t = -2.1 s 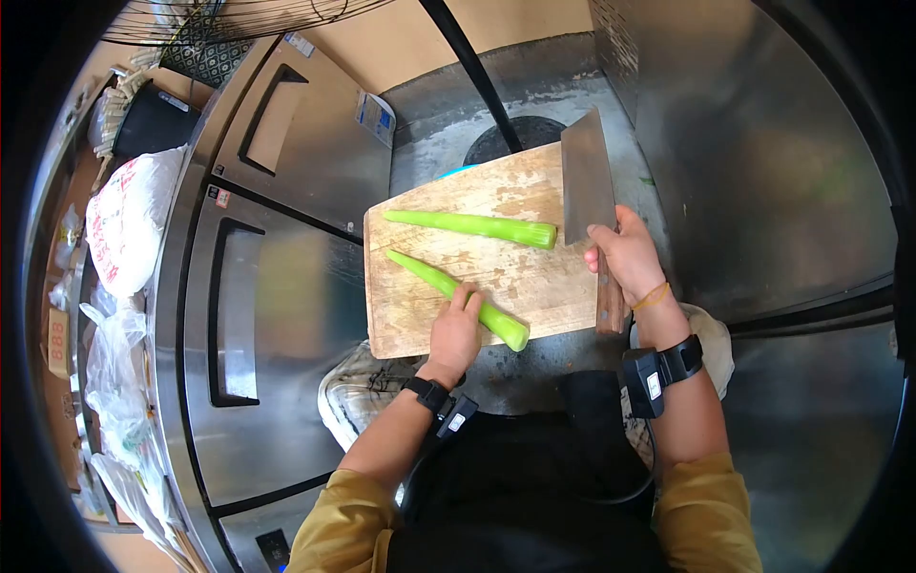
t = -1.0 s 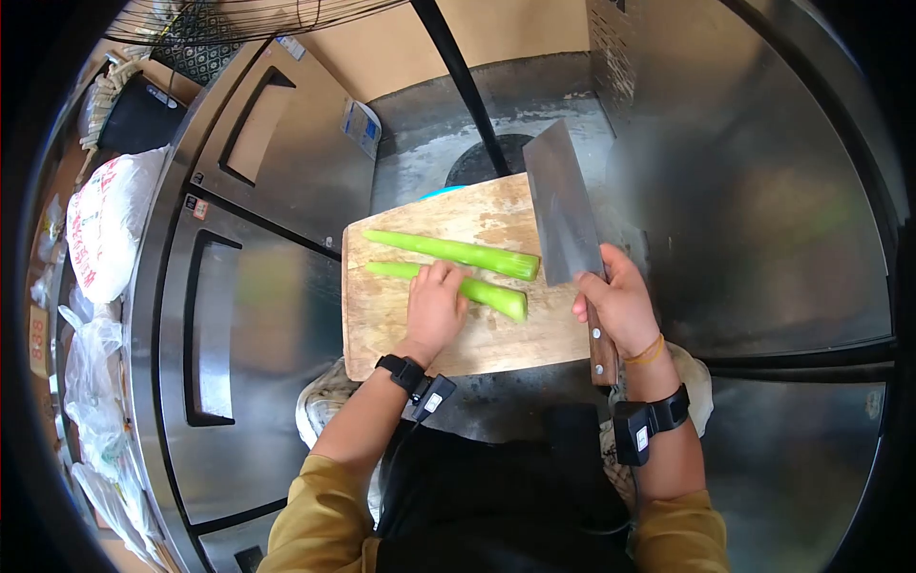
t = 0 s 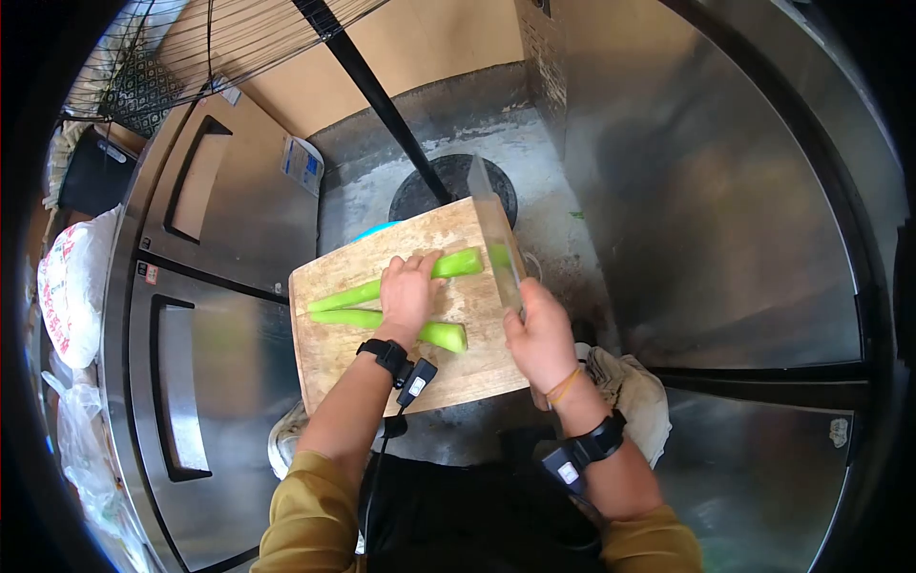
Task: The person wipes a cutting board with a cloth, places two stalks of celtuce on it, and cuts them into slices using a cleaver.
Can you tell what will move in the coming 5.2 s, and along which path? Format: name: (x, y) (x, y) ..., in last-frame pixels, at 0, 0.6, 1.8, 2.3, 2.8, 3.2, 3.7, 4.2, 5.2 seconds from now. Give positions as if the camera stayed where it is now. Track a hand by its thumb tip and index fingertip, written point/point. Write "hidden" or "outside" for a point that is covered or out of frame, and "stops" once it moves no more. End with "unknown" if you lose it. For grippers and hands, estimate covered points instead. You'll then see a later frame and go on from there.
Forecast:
cleaver with wooden handle: (499, 251) (466, 271) (471, 259) (487, 257) (546, 233) (542, 231) (511, 250) (476, 284) (459, 313)
small round celtuce end piece: hidden hidden hidden (487, 244) (497, 240) (495, 235) (419, 297) (308, 380) (287, 324)
left hand: (440, 284)/(436, 254) (440, 281)/(437, 250) (440, 284)/(436, 254) (453, 278)/(442, 244) (490, 265)/(496, 237) (487, 251)/(488, 240) (404, 305)/(415, 297) (296, 386)/(300, 374) (283, 330)/(286, 324)
right hand: (510, 308)/(515, 294) (488, 340)/(493, 328) (491, 319)/(491, 304) (506, 317)/(510, 297) (548, 289)/(550, 282) (540, 296)/(544, 289) (517, 296)/(521, 285) (497, 334)/(499, 313) (473, 368)/(474, 337)

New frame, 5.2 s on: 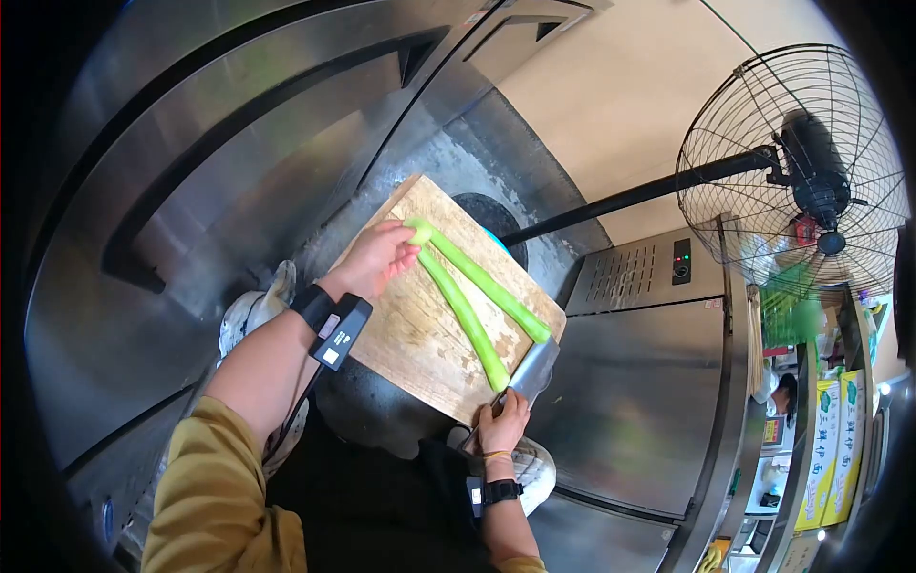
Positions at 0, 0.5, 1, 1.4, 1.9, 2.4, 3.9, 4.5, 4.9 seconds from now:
cleaver with wooden handle: (530, 377) (533, 369) (532, 367) (526, 384) (508, 385) (468, 323) (452, 328) stops
peeled celtuce stalk, slightly curved: (464, 312) (463, 311) (462, 312) (461, 314) (458, 316) (467, 290) stops
small round celtuce end piece: (417, 231) (415, 230) (415, 230) (440, 286) (418, 233) (404, 220) (478, 390) (400, 312) (402, 299)
left hand: (411, 231)/(414, 228) (409, 229)/(410, 225) (411, 229)/(411, 224) (435, 281)/(439, 282) (416, 231)/(418, 230) (401, 217)/(403, 215) (475, 395)/(471, 391) (407, 309)/(409, 301) (406, 309)/(409, 300)
right hand: (489, 406)/(510, 390) (490, 388)/(504, 366) (503, 381)/(529, 366) (483, 412)/(515, 400) (509, 425)/(515, 412) (490, 373)/(496, 355) (482, 398)/(485, 400) outside outside

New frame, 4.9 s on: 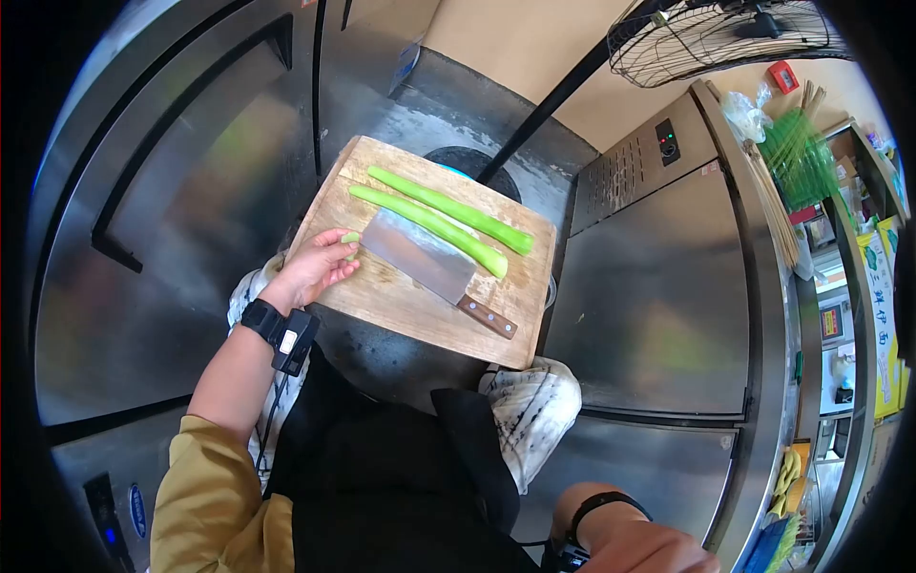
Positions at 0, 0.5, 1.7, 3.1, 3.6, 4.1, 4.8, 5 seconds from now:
cleaver with wooden handle: (428, 265) (427, 262) (427, 271) (555, 285) (552, 296) (513, 290) (486, 289) (487, 275)
peeled celtuce stalk, slightly curved: (432, 225) (432, 225) (432, 225) (420, 253) (413, 262) (412, 258) (407, 259) (405, 251)
small round celtuce end piece: (351, 238) (350, 240) (344, 262) hidden hidden hidden hidden hidden
left hand: (355, 244)/(359, 237) (355, 248)/(359, 239) (343, 244)/(349, 253) (446, 271)/(457, 266) (430, 293)/(450, 280) (409, 269)/(427, 255) (397, 272)/(422, 257) (393, 274)/(414, 258)
right hand: outside (485, 315)/(489, 291) (475, 335)/(483, 323) (564, 336)/(558, 342) (561, 353)/(557, 359) (527, 346)/(527, 347) (506, 323)/(510, 325) (498, 313)/(503, 312)

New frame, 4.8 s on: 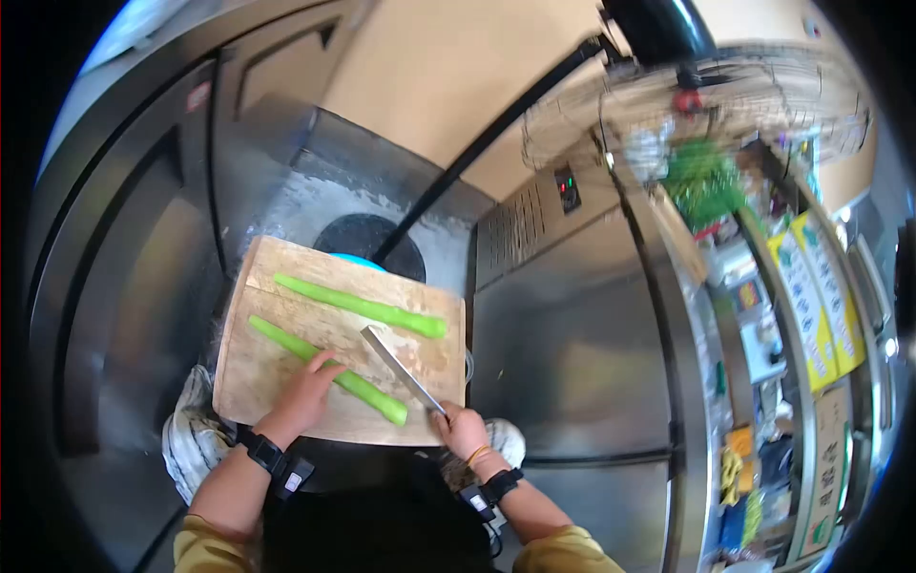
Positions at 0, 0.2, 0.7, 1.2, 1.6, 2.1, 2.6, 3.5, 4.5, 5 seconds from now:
small round celtuce end piece: hidden hidden (335, 378) (350, 374) (363, 388) (358, 391) (356, 391) (354, 395) (373, 409) (426, 438)
left hand: (325, 388)/(345, 370) (323, 395)/(339, 376) (340, 388)/(336, 370) (346, 387)/(353, 363) (358, 396)/(363, 375) (355, 396)/(357, 381) (354, 398)/(355, 381) (350, 400)/(352, 383) (366, 417)/(369, 401) (423, 451)/(429, 438)

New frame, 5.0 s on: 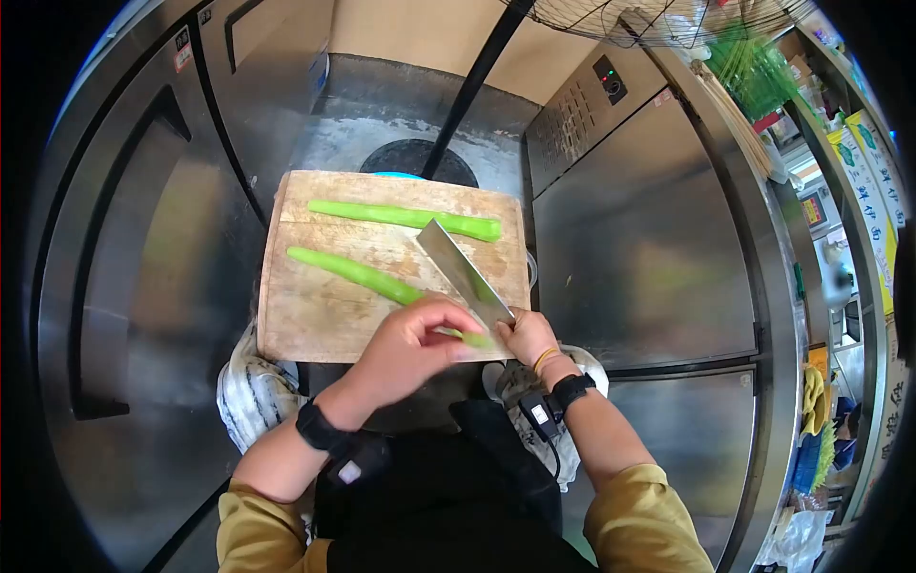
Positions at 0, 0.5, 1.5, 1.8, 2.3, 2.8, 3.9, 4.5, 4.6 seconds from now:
cleaver with wooden handle: (469, 279) (468, 280) (466, 275) (467, 275) (466, 272) (469, 274) (464, 278) (453, 296) (447, 303)
peeled celtuce stalk, slightly curved: (382, 284) (382, 284) (382, 284) (382, 284) (382, 284) (382, 284) (371, 293) (361, 289) (361, 287)
small round celtuce end piece: (474, 338) (535, 473) hidden hidden (474, 425) hidden hidden hidden hidden
left hand: (472, 355)/(476, 338) (497, 450)/(489, 454) outside outside (454, 452)/(444, 406) outside (379, 308)/(398, 295) (405, 339)/(414, 310) (408, 338)/(415, 309)
right hand: (499, 324)/(501, 317) (496, 325)/(497, 315) (494, 323)/(497, 316) (497, 324)/(499, 315) (496, 324)/(497, 315) (495, 322)/(499, 316) (495, 324)/(498, 316) (487, 337)/(491, 333) (484, 346)/(488, 340)

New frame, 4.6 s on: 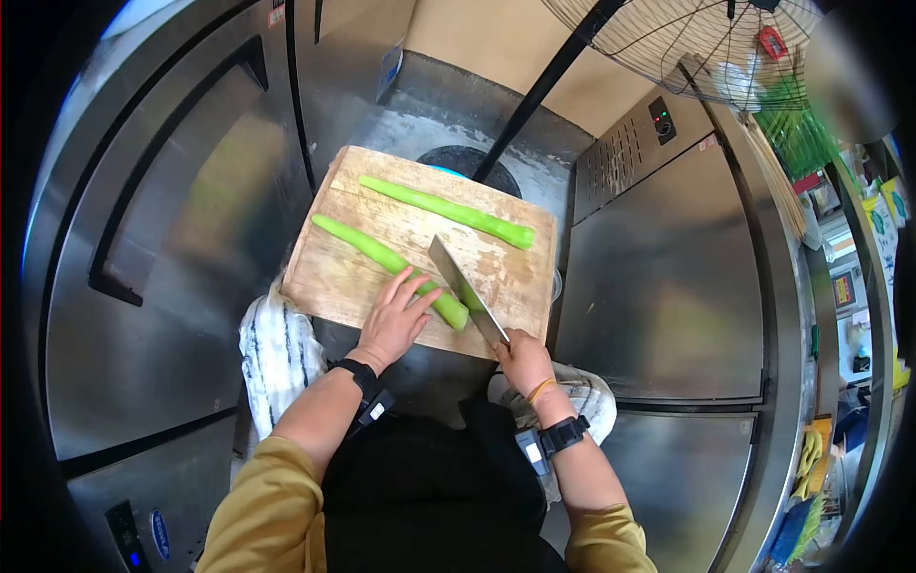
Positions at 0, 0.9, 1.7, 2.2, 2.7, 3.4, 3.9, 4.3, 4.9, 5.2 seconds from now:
cleaver with wooden handle: (471, 295) (457, 306) (455, 314) (454, 312) (446, 299) (461, 318) (459, 317) (450, 310) (455, 294) (462, 312)
peeled celtuce stalk, slightly curved: (394, 264) (395, 253) (408, 254) (409, 256) stops
right hand: (496, 342)/(502, 339) (493, 352)/(490, 334) (503, 372)/(499, 350) (499, 371)/(498, 358) (491, 353)/(484, 337) (508, 379)/(502, 357) (507, 377)/(500, 359) (497, 370)/(489, 353) (493, 355)/(490, 337) (506, 377)/(501, 355)

